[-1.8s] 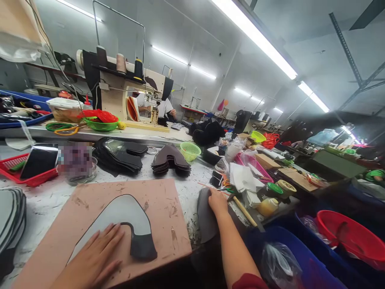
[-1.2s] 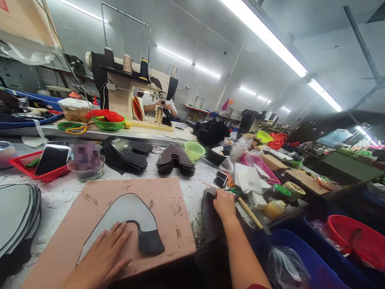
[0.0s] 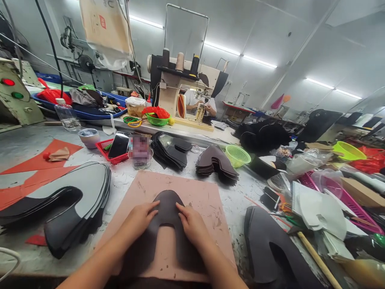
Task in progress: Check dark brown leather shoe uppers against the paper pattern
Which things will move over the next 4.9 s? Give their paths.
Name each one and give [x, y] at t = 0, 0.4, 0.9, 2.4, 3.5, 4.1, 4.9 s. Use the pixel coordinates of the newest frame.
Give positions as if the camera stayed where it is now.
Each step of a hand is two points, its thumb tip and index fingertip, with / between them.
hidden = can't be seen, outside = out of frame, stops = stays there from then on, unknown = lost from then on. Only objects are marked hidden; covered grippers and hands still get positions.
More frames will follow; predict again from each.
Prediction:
dark brown U-shaped leather piece: [168, 210] [168, 209] [168, 209] [186, 220] [165, 205] [152, 220] [172, 199]
left hand: [156, 210]/[159, 202] [156, 209]/[160, 201] [157, 209]/[161, 202] [190, 239]/[182, 197] [160, 244]/[164, 217] [146, 279]/[155, 259] unknown
right hand: [181, 214]/[175, 204] [181, 214]/[174, 204] [181, 214]/[175, 204] [207, 236]/[199, 230] [167, 212]/[164, 204] [145, 221]/[152, 196] [192, 194]/[186, 195]

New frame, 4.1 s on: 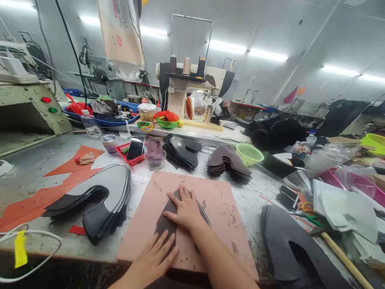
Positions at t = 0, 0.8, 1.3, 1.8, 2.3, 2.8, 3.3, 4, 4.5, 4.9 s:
dark brown U-shaped leather piece: [170, 214] [188, 193] [221, 147] [228, 152] stops
grey and black shoe upper: [110, 181] hidden hidden hidden [187, 200] [201, 217] hidden hidden hidden hidden
dark brown U-shaped leather piece: [283, 227] [283, 227] [283, 227] [283, 227] [283, 219] [189, 198] [184, 201] [184, 201] [193, 204] [199, 203]
right hand: [163, 215]/[168, 193] [206, 190]/[200, 190] [236, 149]/[231, 146] [287, 221]/[283, 219] [274, 225]/[262, 218] [205, 196]/[195, 184] [194, 202]/[189, 195] [195, 201]/[189, 196] [204, 222]/[200, 212] [218, 239]/[213, 235]

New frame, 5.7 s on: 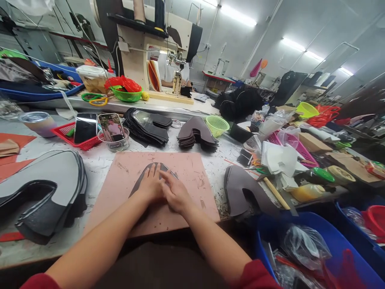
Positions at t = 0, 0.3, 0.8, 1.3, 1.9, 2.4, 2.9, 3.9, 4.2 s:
grey and black shoe upper: hidden hidden hidden hidden hidden [154, 219] [167, 222] hidden hidden
dark brown U-shaped leather piece: [162, 172] [148, 187] [152, 181] [160, 178] [139, 200] [146, 190] [158, 202] [141, 202] [141, 199]
left hand: [170, 191]/[168, 171] [154, 182]/[160, 174] [151, 186]/[156, 173] [152, 186]/[153, 174] [167, 219]/[171, 206] [142, 195]/[148, 197] [155, 203]/[159, 190] [167, 242]/[174, 215] [165, 239]/[164, 217]
right hand: [167, 186]/[161, 175] [155, 185]/[154, 172] [157, 189]/[158, 175] [181, 222]/[180, 205] [176, 215]/[169, 212] [168, 232]/[162, 225] [179, 207]/[180, 192] [192, 201]/[190, 194] [159, 221]/[160, 198]

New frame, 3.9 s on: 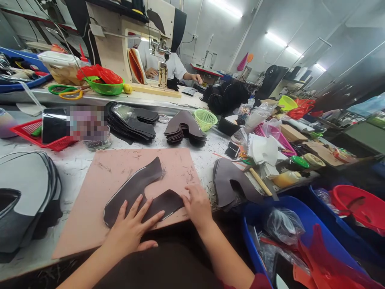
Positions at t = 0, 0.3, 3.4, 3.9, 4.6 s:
dark brown U-shaped leather piece: [123, 204] [122, 201] [180, 119] stops
grey and black shoe upper: [24, 177] [24, 177] [145, 172] [125, 181] hidden
dark brown U-shaped leather piece: [227, 172] [227, 172] [222, 171] [156, 189] [141, 181]
left hand: [154, 240]/[161, 213] [153, 238]/[152, 216] [135, 198]/[139, 183] [145, 203]/[149, 177] [126, 186]/[131, 179]
right hand: [179, 197]/[177, 190] [144, 222]/[145, 198] [237, 168]/[234, 162] [172, 191]/[164, 184] [154, 180]/[146, 174]

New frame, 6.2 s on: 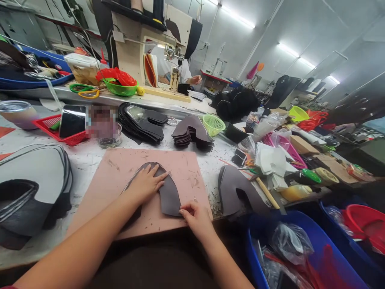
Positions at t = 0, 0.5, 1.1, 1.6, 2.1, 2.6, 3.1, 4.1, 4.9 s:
dark brown U-shaped leather piece: [164, 181] [164, 182] [147, 181] [142, 177] [126, 196] [123, 195] [120, 195] [127, 196] [130, 194]
left hand: [162, 182]/[168, 173] [166, 207]/[167, 173] [151, 186]/[155, 177] [138, 191]/[138, 180] [151, 213]/[156, 214] [149, 201]/[153, 199] [147, 214]/[143, 212] [161, 238]/[163, 197] [153, 240]/[163, 206]
right hand: [181, 210]/[179, 211] [182, 213]/[174, 204] [155, 180]/[145, 166] [153, 195]/[154, 188] [157, 219]/[157, 206] [159, 227]/[173, 196] [164, 244]/[162, 216] [184, 197]/[185, 186] [160, 203]/[156, 189]

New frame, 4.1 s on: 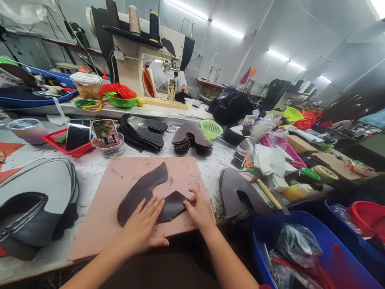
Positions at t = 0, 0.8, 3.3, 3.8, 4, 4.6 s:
dark brown U-shaped leather piece: [132, 202] [135, 200] [185, 129] stops
grey and black shoe upper: [51, 181] [51, 181] [128, 187] [147, 193] [127, 188] hidden
dark brown U-shaped leather piece: [234, 182] [234, 182] [227, 185] [179, 210] [149, 201] [139, 193]
left hand: [166, 243]/[166, 202] [159, 246]/[167, 211] [105, 196]/[107, 178] [154, 220]/[151, 187] [146, 208]/[152, 178] [129, 196]/[136, 188]
right hand: [187, 201]/[188, 190] [163, 208]/[159, 195] [237, 183]/[233, 181] [186, 204]/[179, 201] [167, 188]/[158, 178] [157, 191]/[149, 186]

